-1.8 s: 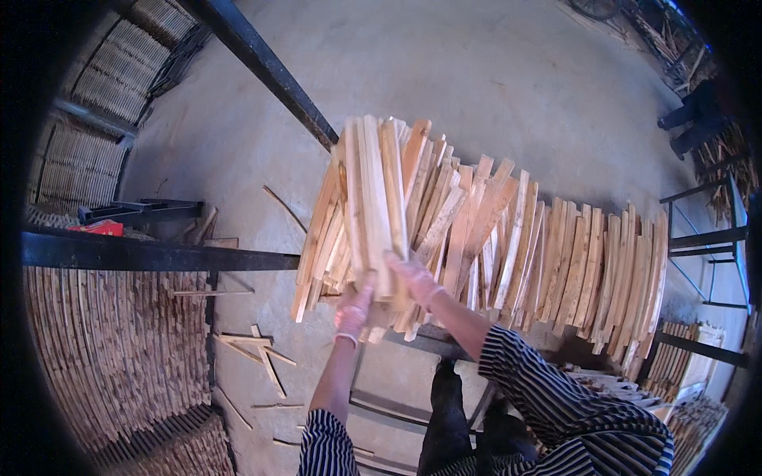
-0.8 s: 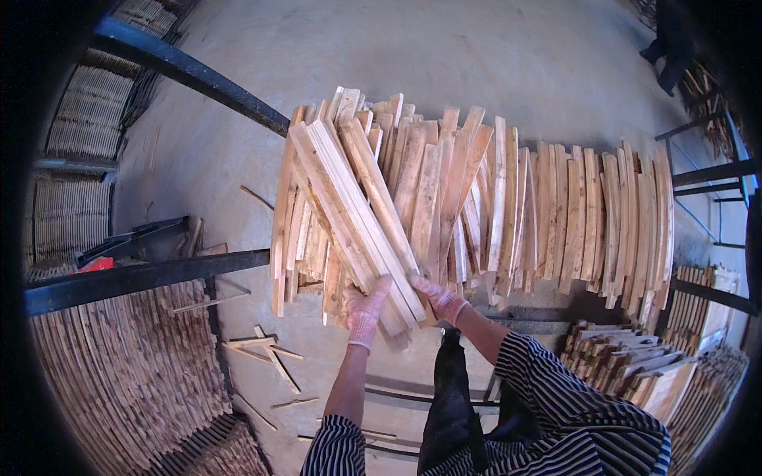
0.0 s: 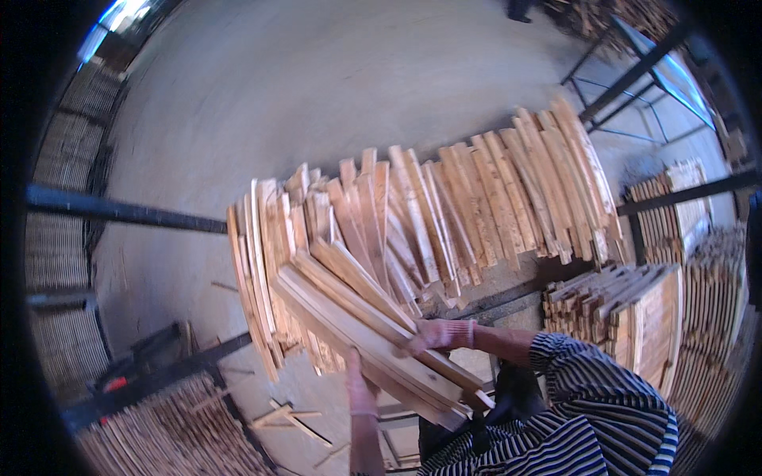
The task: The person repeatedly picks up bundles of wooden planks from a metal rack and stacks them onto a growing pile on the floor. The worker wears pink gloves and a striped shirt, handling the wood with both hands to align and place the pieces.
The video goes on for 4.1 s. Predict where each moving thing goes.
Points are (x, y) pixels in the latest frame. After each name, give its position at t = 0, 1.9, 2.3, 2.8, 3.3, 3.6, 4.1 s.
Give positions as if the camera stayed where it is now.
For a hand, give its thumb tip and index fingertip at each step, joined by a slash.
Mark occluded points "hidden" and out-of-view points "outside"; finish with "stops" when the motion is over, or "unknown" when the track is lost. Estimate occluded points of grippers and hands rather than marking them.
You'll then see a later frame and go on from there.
bundle of pale wooden planks: (375, 337) (718, 350) (650, 412) stops
left hand: (351, 350)/(360, 338) (713, 351)/(714, 330) (660, 397)/(650, 379) (632, 399)/(624, 388) (347, 380)/(338, 389) (306, 350)/(311, 354) (368, 329)/(358, 319)
right hand: (399, 348)/(388, 341) (704, 376)/(703, 359) (658, 412)/(650, 420) (656, 387)/(671, 386) (544, 349)/(557, 318) (425, 352)/(430, 319) (359, 304)/(372, 285)

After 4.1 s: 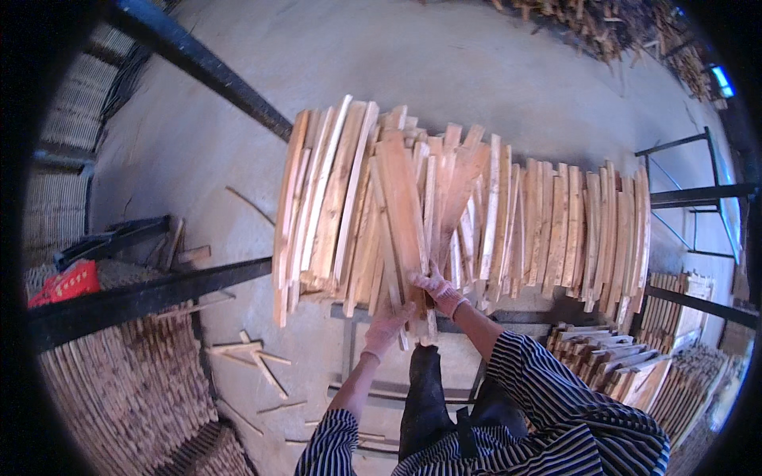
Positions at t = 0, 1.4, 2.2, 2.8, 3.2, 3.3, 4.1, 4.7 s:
bundle of orange and pale wooden planks: (402, 232) (657, 292) (667, 365) (646, 399) hidden hidden hidden hidden
left hand: (406, 311)/(392, 296) (627, 357)/(623, 330) (661, 373)/(660, 367) (657, 409)/(649, 393) (629, 380)/(638, 356) (627, 380)/(637, 356) (638, 368)/(646, 345) (637, 363)/(647, 337)
right hand: (403, 281)/(413, 263) (630, 392)/(666, 359) (654, 398)/(664, 395) (651, 421)/(643, 415) (616, 427)/(620, 441) (614, 427)/(620, 441) (618, 431)/(620, 443) (620, 441)/(625, 447)

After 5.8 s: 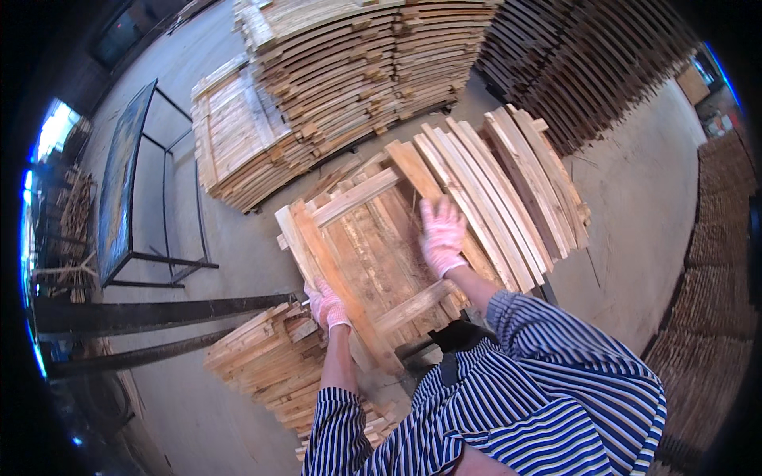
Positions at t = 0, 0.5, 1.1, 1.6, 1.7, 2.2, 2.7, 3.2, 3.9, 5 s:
orange-brown wooden plank: (443, 220) (413, 233) (346, 280) stops
pale wooden plank: hidden hidden (454, 214) (447, 208) (437, 215) (448, 210) (428, 214) (367, 274) stops
pale wooden plank: hidden hidden hidden hidden hidden hidden (459, 217) (445, 214) (382, 268) (382, 268)
pale wooden plank: hidden hidden hidden hidden hidden hidden hidden hidden (483, 205) (467, 215)
right hand: (422, 234)/(419, 203) (411, 256)/(411, 220) (398, 241)/(409, 204) (444, 234)/(446, 197) (437, 241)/(429, 211) (443, 226)/(441, 195) (423, 217)/(418, 192) (435, 222)/(436, 190) (473, 215)/(468, 189) (469, 228)/(470, 197)

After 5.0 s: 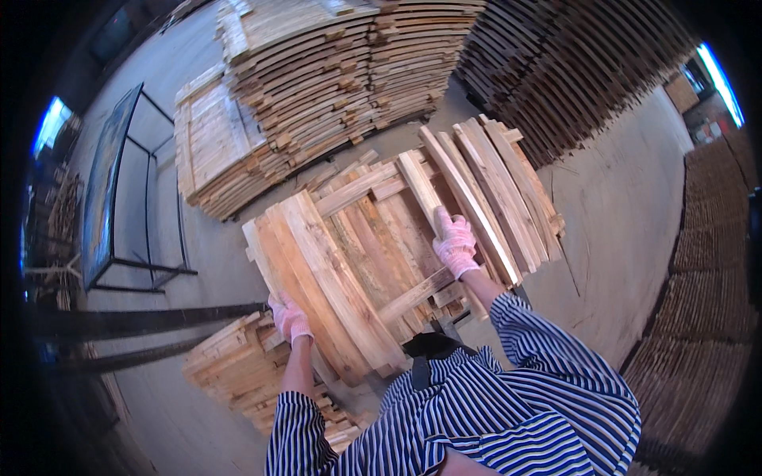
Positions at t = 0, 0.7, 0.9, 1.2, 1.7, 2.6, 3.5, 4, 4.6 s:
pale wooden plank: (438, 226) (366, 268) stops
pale wooden plank: (470, 208) (472, 198) (472, 194) (454, 221) (389, 242) (378, 259) stops
tan wooden plank: hidden hidden hidden (483, 196) (483, 196) (483, 196) (416, 219) (390, 251) (394, 263)
left hand: (279, 290)/(270, 294) (280, 291)/(270, 297) (281, 290)/(272, 297) (281, 290)/(272, 296) (278, 293)/(268, 297) (276, 294)/(267, 298) (280, 294)/(270, 296) (276, 284)/(272, 290) (276, 287)/(283, 285)
right hand: (439, 239)/(441, 208) (464, 211)/(468, 178) (467, 210)/(468, 177) (440, 231)/(457, 193) (376, 252)/(383, 216) (486, 198)/(496, 179) (412, 247)/(418, 217) (389, 247)/(412, 220) (370, 258)/(390, 237)

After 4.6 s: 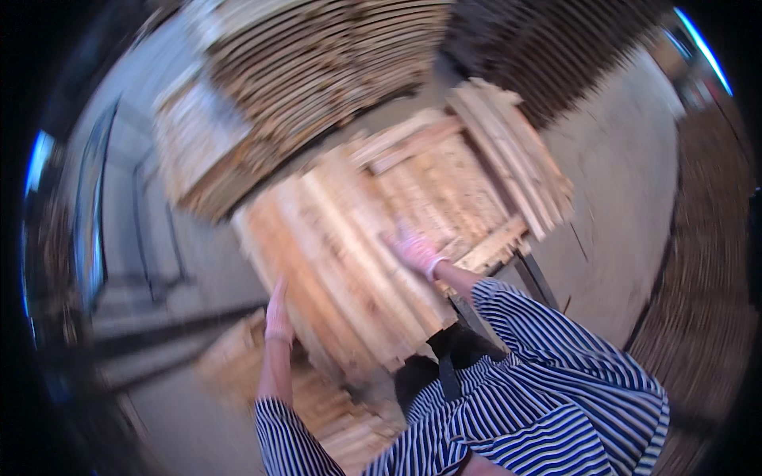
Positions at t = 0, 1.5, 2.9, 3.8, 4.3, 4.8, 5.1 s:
pale wooden plank: hidden (491, 165) (502, 144) (487, 174) (477, 172) (416, 216) (407, 218)
narrow tan wooden planks: hidden hidden (550, 133) (550, 133) (550, 133) (550, 133) (532, 138)
left hand: (276, 285)/(284, 281) (402, 251)/(341, 224) (393, 261)/(330, 232) unknown
right hand: (375, 239)/(394, 215) (496, 169)/(503, 151) (509, 160)/(502, 144) (494, 171)/(493, 143) (477, 178)/(476, 150) (408, 212)/(414, 182) (516, 149)/(525, 139)

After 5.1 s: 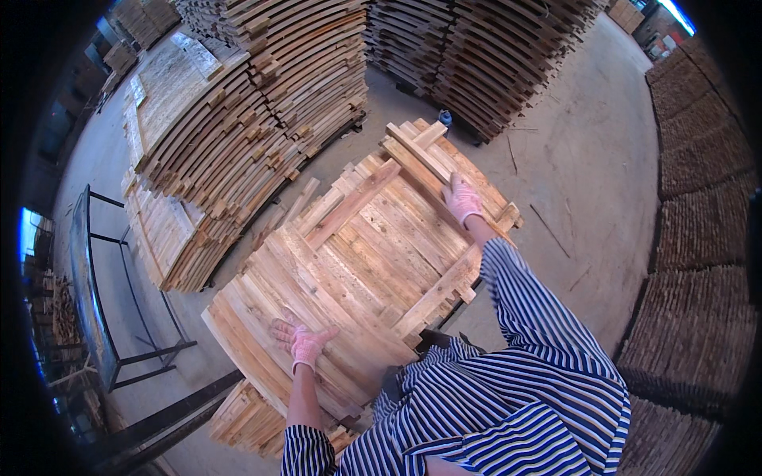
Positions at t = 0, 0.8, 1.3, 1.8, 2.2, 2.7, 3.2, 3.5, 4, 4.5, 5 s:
narrow tan wooden planks: (446, 188) (418, 213) (354, 279) (356, 273) (358, 269) hidden hidden hidden hidden hidden hidden
left hand: (337, 331)/(280, 314) (338, 334)/(280, 316) (341, 326)/(284, 308) (340, 324)/(283, 308) (349, 311)/(290, 299) (347, 426)/(327, 437) (361, 468)/(369, 474) (355, 467)/(364, 474) (353, 456)/(369, 453) (361, 455)/(363, 448) (372, 463)/(372, 454)
right hand: (444, 192)/(454, 175) (428, 234)/(423, 204) (363, 278)/(366, 251) (356, 295)/(364, 264) (356, 274)/(371, 246) (338, 369)/(320, 342) (355, 452)/(339, 450) (353, 449)/(344, 447) (362, 451)/(354, 436) (366, 450)/(372, 442) (375, 465)/(376, 452)

